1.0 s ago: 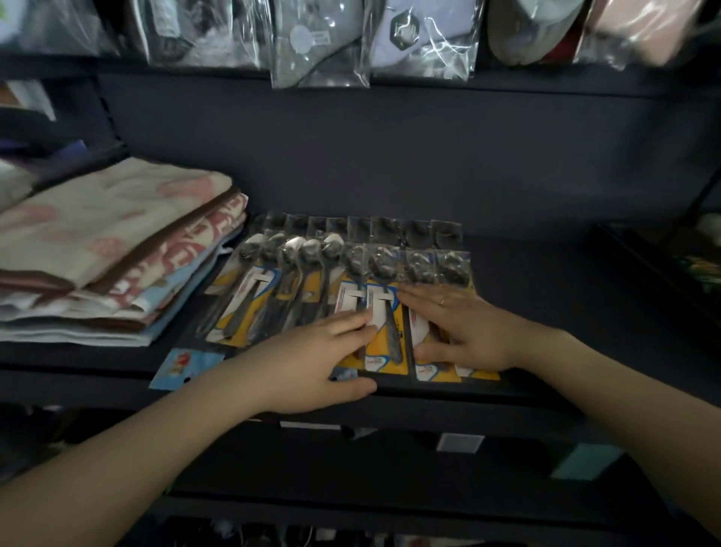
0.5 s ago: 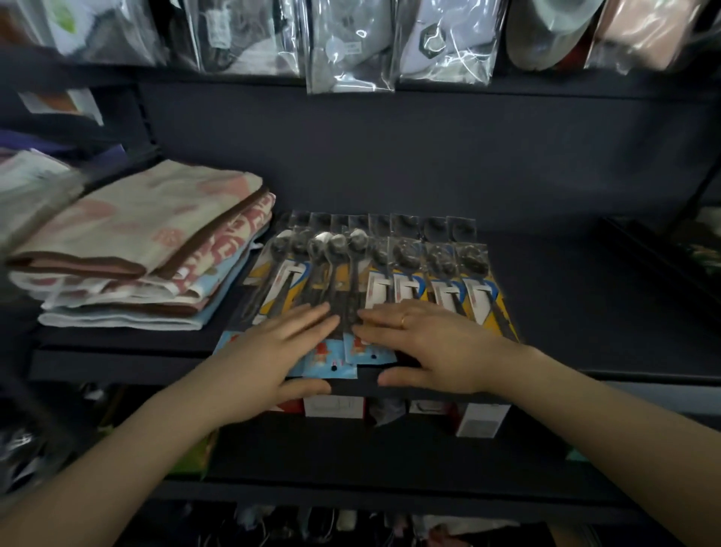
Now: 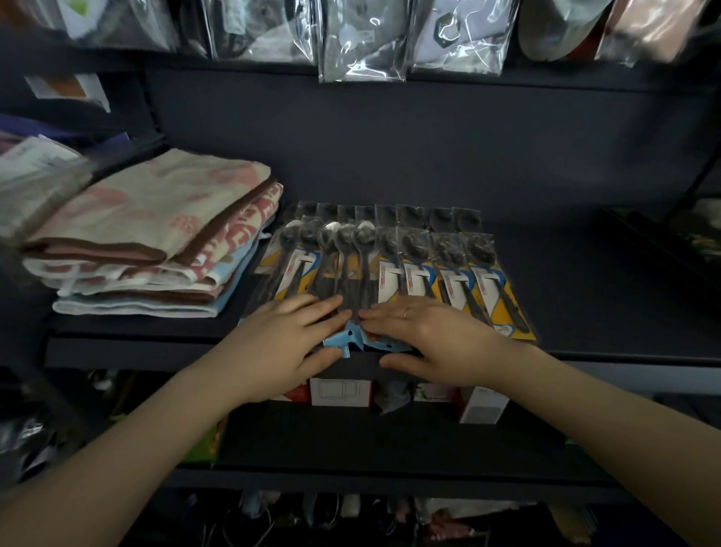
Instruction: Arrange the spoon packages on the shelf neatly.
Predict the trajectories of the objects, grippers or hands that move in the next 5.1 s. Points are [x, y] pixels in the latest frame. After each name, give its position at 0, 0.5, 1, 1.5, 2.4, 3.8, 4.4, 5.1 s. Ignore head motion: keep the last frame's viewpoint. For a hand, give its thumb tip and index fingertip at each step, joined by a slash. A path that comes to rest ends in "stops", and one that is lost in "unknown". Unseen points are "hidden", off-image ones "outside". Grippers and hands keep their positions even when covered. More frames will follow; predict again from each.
spoon package with yellow card: [297, 271] [297, 271] [297, 271] [297, 271] [301, 269] [285, 236] [525, 279] [501, 297]
clear spoon package with blue tag: [270, 280] [270, 280] [268, 284] [268, 276] [357, 266] [301, 294] [292, 292] [292, 292]
left hand: [346, 341]/[343, 321] [285, 348]/[274, 322] [260, 359]/[262, 300] [236, 279]/[263, 278] [277, 305]/[299, 270] [262, 258]/[271, 278] [520, 331]/[507, 283] [517, 341]/[497, 303]
right hand: [378, 361]/[359, 321] [330, 366]/[313, 310] [312, 342]/[312, 300] [306, 322]/[288, 291] [351, 244]/[348, 246] [323, 227]/[319, 241] [525, 248]/[529, 249] [498, 269]/[495, 268]

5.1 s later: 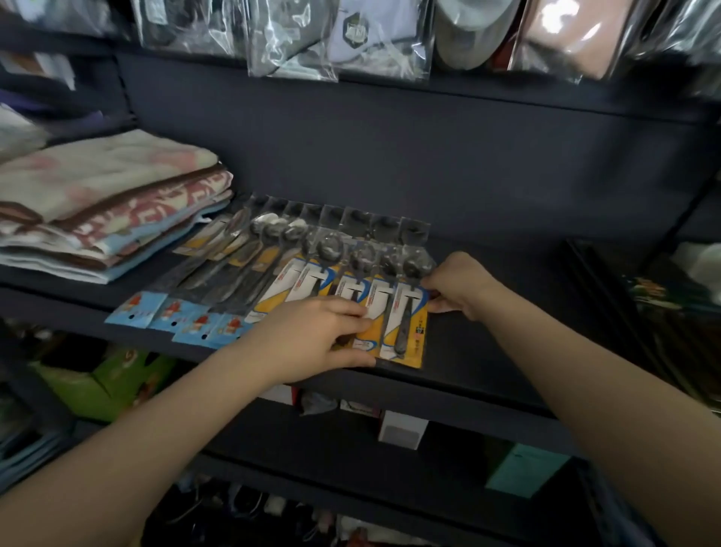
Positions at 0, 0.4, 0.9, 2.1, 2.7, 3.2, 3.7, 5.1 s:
spoon package with yellow card: [408, 312] [396, 309] [364, 276] hidden hidden hidden hidden [358, 281]
clear spoon package with blue tag: [180, 272] [180, 272] [184, 268] [213, 255] [191, 254] stops
clear spoon package with blue tag: [219, 276] [219, 276] [219, 276] [217, 268] [215, 269] [206, 262] stops
clear spoon package with blue tag: [239, 284] [239, 284] [239, 284] [239, 284] [239, 284] [239, 277] [234, 266] [234, 266]
clear spoon package with blue tag: [264, 284] [264, 284] [264, 284] [264, 284] [264, 284] [264, 284] [264, 280] [242, 265]
left hand: [378, 356]/[385, 315] [334, 326]/[345, 272] [131, 336]/[189, 273] [156, 307]/[196, 277] [158, 316]/[203, 274] [161, 323]/[213, 267] [200, 337]/[226, 316] [274, 346]/[300, 287]
right hand: [418, 284]/[423, 283] [389, 239]/[401, 252] [231, 242]/[226, 230] [253, 215]/[253, 216] [240, 209]/[241, 207] [274, 223]/[281, 223] [300, 222]/[302, 222] [348, 309]/[376, 283]

